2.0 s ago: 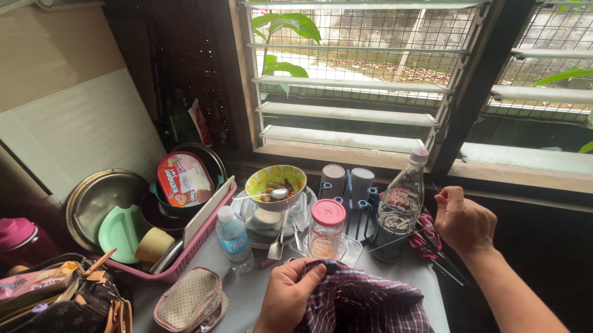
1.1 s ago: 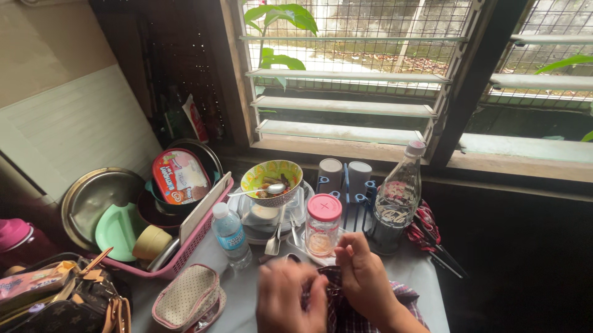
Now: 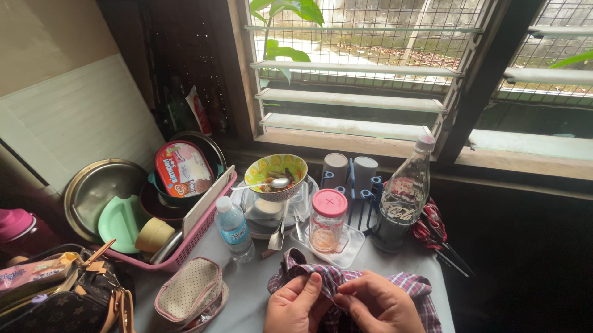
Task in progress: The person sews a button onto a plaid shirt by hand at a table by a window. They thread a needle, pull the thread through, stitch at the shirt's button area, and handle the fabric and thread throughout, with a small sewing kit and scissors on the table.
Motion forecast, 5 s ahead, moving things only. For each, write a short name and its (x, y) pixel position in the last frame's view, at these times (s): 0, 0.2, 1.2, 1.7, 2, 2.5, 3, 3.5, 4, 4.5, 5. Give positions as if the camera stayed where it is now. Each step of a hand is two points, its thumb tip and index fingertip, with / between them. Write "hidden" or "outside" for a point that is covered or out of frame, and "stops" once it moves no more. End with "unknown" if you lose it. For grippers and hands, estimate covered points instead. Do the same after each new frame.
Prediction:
purple plaid shirt: (335, 289) (334, 287) (335, 288) (334, 287) (336, 284) (336, 287) (340, 296) (339, 303) (347, 315) (346, 319) (343, 309)
left hand: (314, 275)/(324, 274) (316, 276)/(324, 274) (317, 274)/(325, 275) (317, 271)/(327, 272) (321, 274)/(329, 280) (327, 273)/(334, 274) (332, 272)/(340, 274) (324, 266)/(334, 268) (326, 265)/(337, 267) (329, 266)/(341, 270) (321, 258)/(332, 265)
right hand: (350, 303)/(343, 293) (350, 302)/(342, 290) (346, 301)/(342, 293) (346, 301)/(340, 291) (346, 299)/(341, 290) (346, 292)/(343, 284) (348, 286)/(345, 280) (344, 286)/(342, 284) (345, 282)/(340, 279) (346, 282)/(342, 281) (349, 287)/(342, 277)

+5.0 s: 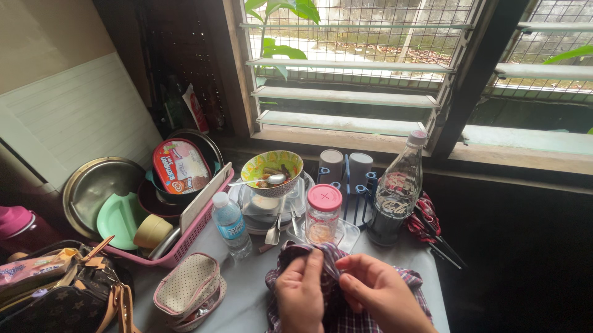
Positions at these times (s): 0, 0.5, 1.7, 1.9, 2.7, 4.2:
purple plaid shirt: (337, 301) (340, 291) (345, 302) (352, 304) (356, 301) (357, 292)
sewing needle with thread: hidden (385, 288) (329, 250) (337, 237) (352, 246) (461, 222)
left hand: (315, 251)/(326, 258) (278, 241)/(288, 236) (330, 261)/(337, 269) (337, 268)/(336, 280) (330, 259)/(342, 268) (319, 249)/(329, 254)
right hand: (343, 279)/(336, 270) (396, 296)/(389, 282) (338, 239)/(332, 243) (341, 226)/(336, 235) (359, 250)/(354, 246) (450, 228)/(438, 228)

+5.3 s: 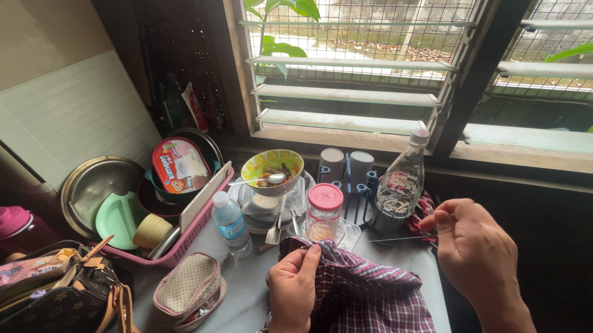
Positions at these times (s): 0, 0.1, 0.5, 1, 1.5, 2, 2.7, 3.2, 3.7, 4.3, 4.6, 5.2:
purple plaid shirt: (359, 292) (359, 292) (358, 293) (358, 294) (357, 293) (358, 293) (356, 292) (347, 304) (340, 308) (340, 308) (339, 308) (343, 313)
sewing needle with thread: (434, 213) (431, 215) (517, 184) (544, 182) (532, 182) (544, 189) (522, 205) (349, 262) (337, 273) (337, 273) (337, 269) (342, 267)
left hand: (315, 247)/(325, 258) (315, 247)/(323, 260) (314, 247)/(322, 259) (314, 248)/(322, 259) (313, 247)/(319, 260) (312, 246)/(316, 253) (311, 249)/(308, 238) (334, 262)/(332, 246) (328, 259)/(326, 245) (328, 260)/(325, 246) (329, 261)/(328, 248) (337, 264)/(336, 254)
right hand: (439, 212)/(442, 220) (433, 216)/(438, 223) (520, 186)/(501, 200) (544, 185)/(529, 194) (522, 187)/(514, 204) (537, 200)/(523, 211) (515, 208)/(513, 211) (359, 272)/(354, 264) (350, 284)/(342, 277) (346, 283)/(339, 276) (344, 279)/(341, 277) (348, 268)/(343, 278)

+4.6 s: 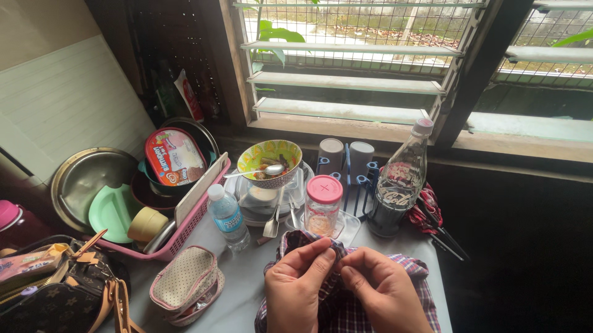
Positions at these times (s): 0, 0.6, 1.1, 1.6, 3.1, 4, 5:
purple plaid shirt: (339, 302) (343, 307) (343, 304) (342, 281) (353, 296) (366, 290) (366, 287)
sewing needle with thread: (337, 263) (342, 260) (338, 258) (359, 291) (333, 233) (359, 197) (420, 204)
left hand: (329, 255)/(328, 241) (337, 257)/(336, 247) (331, 251)/(330, 243) (299, 232)/(298, 225) (332, 254)/(316, 264) (344, 256)/(325, 266) (320, 251)/(294, 254)
right hand: (344, 273)/(341, 270) (348, 262)/(343, 271) (344, 261)/(339, 266) (362, 307)/(365, 311) (332, 226)/(333, 229) (373, 186)/(368, 190) (424, 201)/(423, 203)

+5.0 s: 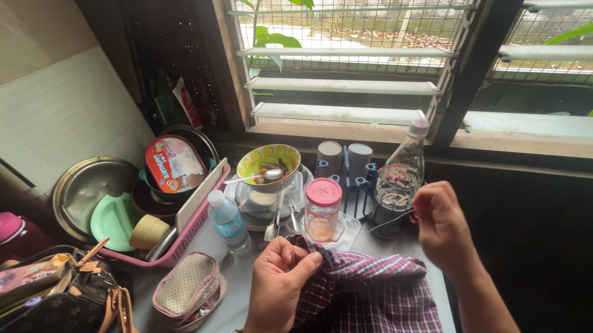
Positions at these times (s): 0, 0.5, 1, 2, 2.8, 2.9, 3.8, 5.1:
purple plaid shirt: (363, 292) (351, 296) (351, 292) (346, 295) (338, 299) (338, 299) (348, 299) (359, 297)
sewing needle with thread: (414, 205) (349, 243) (369, 222) (350, 244) (333, 253) (333, 253) (356, 253) (407, 261)
left hand: (316, 257)/(289, 261) (318, 258)/(290, 262) (299, 251)/(278, 256) (307, 251)/(283, 256) (312, 256)/(288, 261) (312, 256)/(288, 261) (312, 253)/(293, 261) (318, 256)/(305, 273)
right hand: (418, 203)/(417, 204) (352, 242)/(353, 240) (372, 235)/(370, 232) (356, 254)/(356, 250) (336, 260)/(338, 258) (336, 260)/(338, 258) (366, 256)/(361, 261) (416, 263)/(413, 262)

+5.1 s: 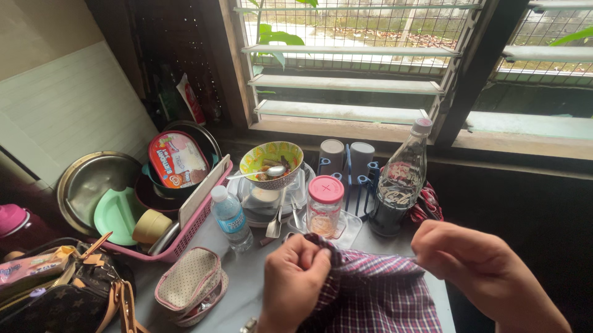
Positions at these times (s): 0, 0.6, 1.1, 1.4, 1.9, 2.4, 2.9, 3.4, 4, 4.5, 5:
sewing needle with thread: (416, 257) (429, 233) (455, 217) (492, 207) (540, 186) (565, 186) (583, 192) (383, 235) (353, 251) (357, 261) (357, 251)
left hand: (326, 251)/(313, 266) (329, 250)/(336, 240) (345, 256)/(340, 247) (345, 255)/(341, 248) (343, 255)/(338, 247) (339, 254)/(334, 243) (338, 252)/(333, 242) (336, 252)/(331, 242) (337, 254)/(335, 244) (340, 256)/(337, 245) (334, 252)/(332, 242)
right hand: (424, 259)/(422, 258) (443, 236)/(440, 243) (466, 221)/(463, 221) (493, 212)/(487, 215) (530, 196)/(532, 197) (575, 188)/(570, 186) outside/(557, 216) (399, 227)/(385, 231) (366, 258)/(361, 260) (367, 269)/(370, 270) (363, 254)/(367, 263)

